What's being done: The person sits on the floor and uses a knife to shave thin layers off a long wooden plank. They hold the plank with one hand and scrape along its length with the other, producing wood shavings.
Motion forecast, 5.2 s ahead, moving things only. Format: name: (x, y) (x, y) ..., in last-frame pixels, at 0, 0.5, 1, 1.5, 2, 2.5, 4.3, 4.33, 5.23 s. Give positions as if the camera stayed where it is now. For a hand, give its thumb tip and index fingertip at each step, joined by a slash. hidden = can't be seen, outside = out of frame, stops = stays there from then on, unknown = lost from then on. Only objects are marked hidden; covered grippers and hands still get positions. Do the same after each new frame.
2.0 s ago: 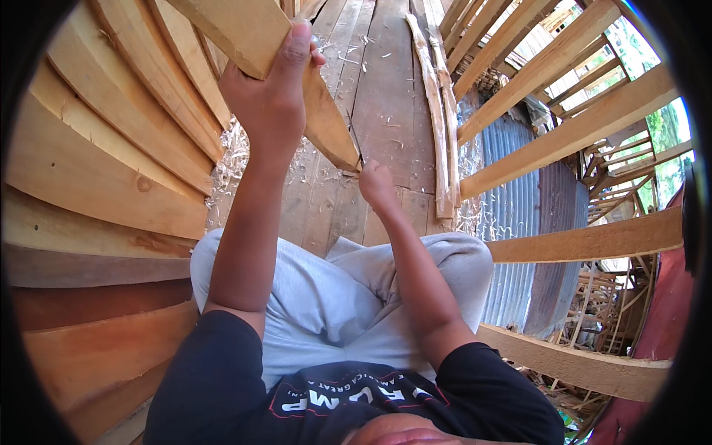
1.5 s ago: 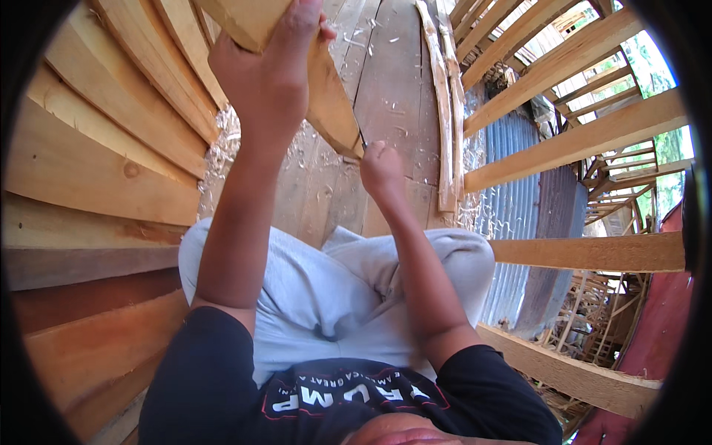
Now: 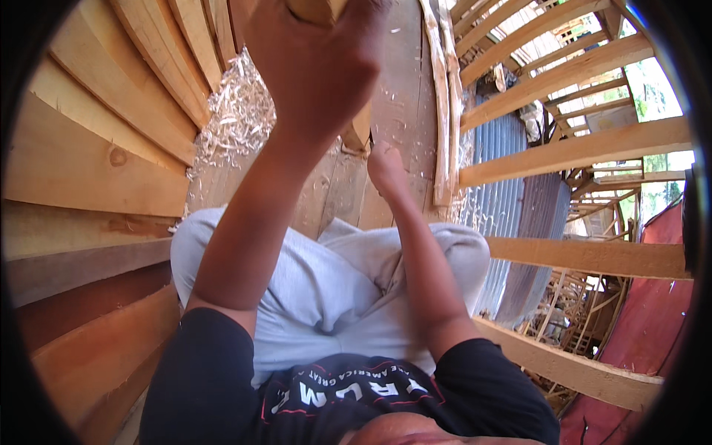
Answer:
long tapered wooden plank: (317, 9) (343, 59) (349, 49) (330, 42) (318, 40) (325, 42) (300, 3) (299, 4) (315, 0)
knife with dark handle: (372, 141) (372, 148) (373, 155) (365, 148) (362, 116) (360, 131) (365, 131) (362, 127) (375, 138)
left hand: outside outside outside outside outside outside outside outside/(350, 0) outside/(361, 4)
right hand: (377, 152)/(371, 166) (383, 151)/(379, 165) (382, 155)/(379, 175) (371, 165)/(365, 172) (373, 132)/(376, 149) (367, 134)/(363, 154) (381, 135)/(381, 148) (381, 133)/(380, 146) (384, 139)/(383, 151)

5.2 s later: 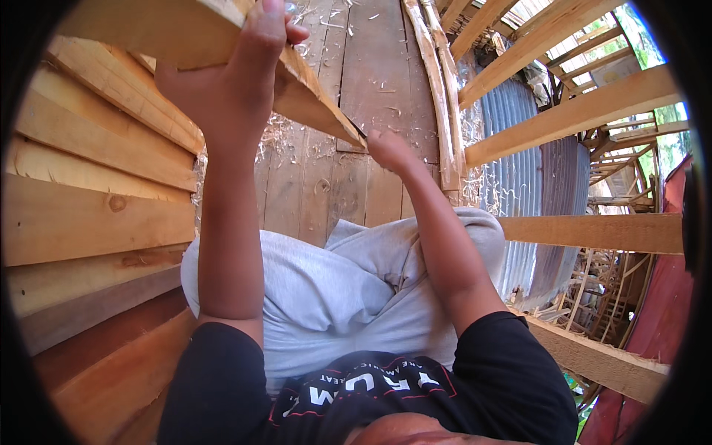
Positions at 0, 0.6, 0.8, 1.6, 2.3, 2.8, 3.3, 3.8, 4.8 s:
long tapered wooden plank: (215, 33) (201, 45) (200, 46) (195, 46) (201, 46) (170, 18) (180, 40) (191, 39) (203, 15)
knife with dark handle: (360, 132) (340, 120) (353, 135) (334, 115) (352, 138) (358, 137) (344, 134) (357, 141) (353, 127)
left hand: (265, 6)/(266, 15) (256, 8)/(247, 13) (256, 8)/(250, 12) (253, 5)/(245, 8) (257, 11)/(251, 22) (258, 26)/(244, 19) (244, 27)/(236, 23) (240, 22)/(220, 16) (261, 8)/(261, 13)
right hand: (369, 132)/(372, 143) (364, 137)/(363, 148) (365, 128)/(371, 145) (361, 131)/(361, 146) (359, 136)/(366, 144) (348, 141)/(359, 159) (362, 133)/(362, 145) (369, 151)/(370, 157) (360, 133)/(358, 141)

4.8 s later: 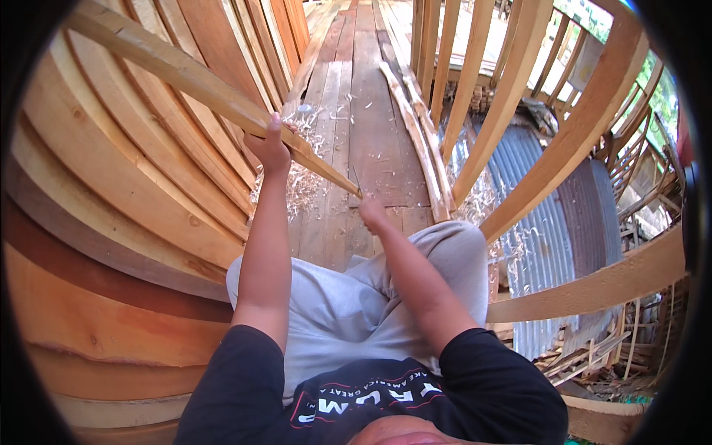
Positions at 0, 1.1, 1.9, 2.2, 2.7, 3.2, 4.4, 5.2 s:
long tapered wooden plank: (250, 117) (242, 107) (243, 131) (241, 132) (240, 132) (264, 142) stops
knife with dark handle: (360, 191) (374, 167) (363, 195) (357, 189) stops
left hand: (275, 113)/(276, 116) (279, 123)/(278, 119) (264, 126)/(263, 128) (262, 122)/(261, 125) (256, 122)/(261, 130) (251, 123)/(260, 131) stops
right hand: (365, 194)/(367, 202) (366, 176)/(365, 189) (365, 206)/(368, 212) (362, 205)/(368, 211) (361, 200)/(366, 207) (362, 201)/(365, 206) (354, 189)/(365, 198) (358, 201)/(356, 209)

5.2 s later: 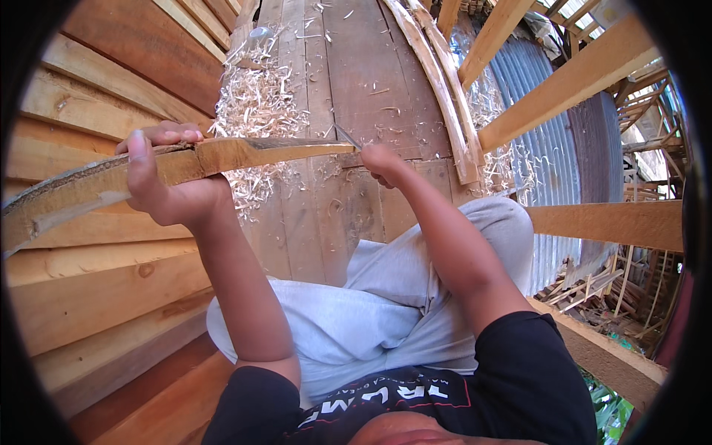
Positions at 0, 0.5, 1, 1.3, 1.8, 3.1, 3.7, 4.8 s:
knife with dark handle: (353, 141) (356, 142) (364, 124) (357, 140) (354, 144) (359, 155) (366, 140) (347, 138)
right hand: (360, 157)/(357, 168) (366, 158)/(370, 165) (376, 131)/(383, 145) (368, 157)/(369, 166) (363, 157)/(369, 164) (360, 156)/(369, 165) (366, 142)/(372, 152) (361, 155)/(362, 169)

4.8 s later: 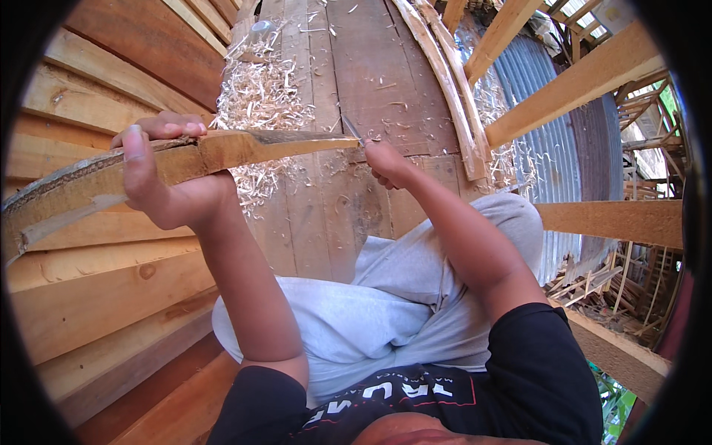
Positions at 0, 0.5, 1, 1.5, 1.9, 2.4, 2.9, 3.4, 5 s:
knife with dark handle: (355, 132) (362, 153) (351, 134) (363, 150) (352, 140) (346, 130) (355, 148) (336, 127) (346, 114)
left hand: (134, 142)/(155, 139) (121, 153)/(141, 142) (121, 154)/(142, 139) (122, 156)/(140, 139) (121, 157)/(138, 138) (120, 157)/(139, 137) (119, 159)/(136, 141) (122, 151)/(134, 138) (126, 150)/(145, 142)
right hand: (369, 150)/(370, 164) (362, 153)/(374, 162) (363, 145)/(370, 166) (361, 149)/(377, 160) (357, 144)/(367, 163) (356, 140)/(367, 162) (351, 138)/(370, 158) (355, 135)/(367, 153) (343, 135)/(352, 147)

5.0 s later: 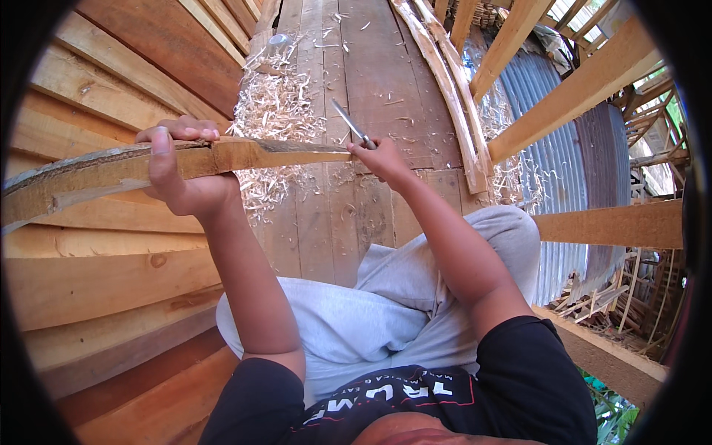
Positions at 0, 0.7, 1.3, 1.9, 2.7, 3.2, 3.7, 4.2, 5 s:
long tapered wooden plank: (192, 160) (140, 167) stops
knife with dark handle: (354, 127) (387, 94) (353, 154) (348, 148) stops
left hand: (156, 142)/(171, 138) (161, 136)/(170, 134) (163, 136)/(170, 136) (164, 129)/(175, 133) stops
right hand: (350, 147)/(359, 159) (396, 106)/(394, 114) (357, 160)/(361, 172) (361, 156)/(363, 171) (358, 151)/(365, 169) (359, 154)/(365, 174) (354, 152)/(364, 170) (360, 160)/(366, 176) (357, 158)/(363, 180)

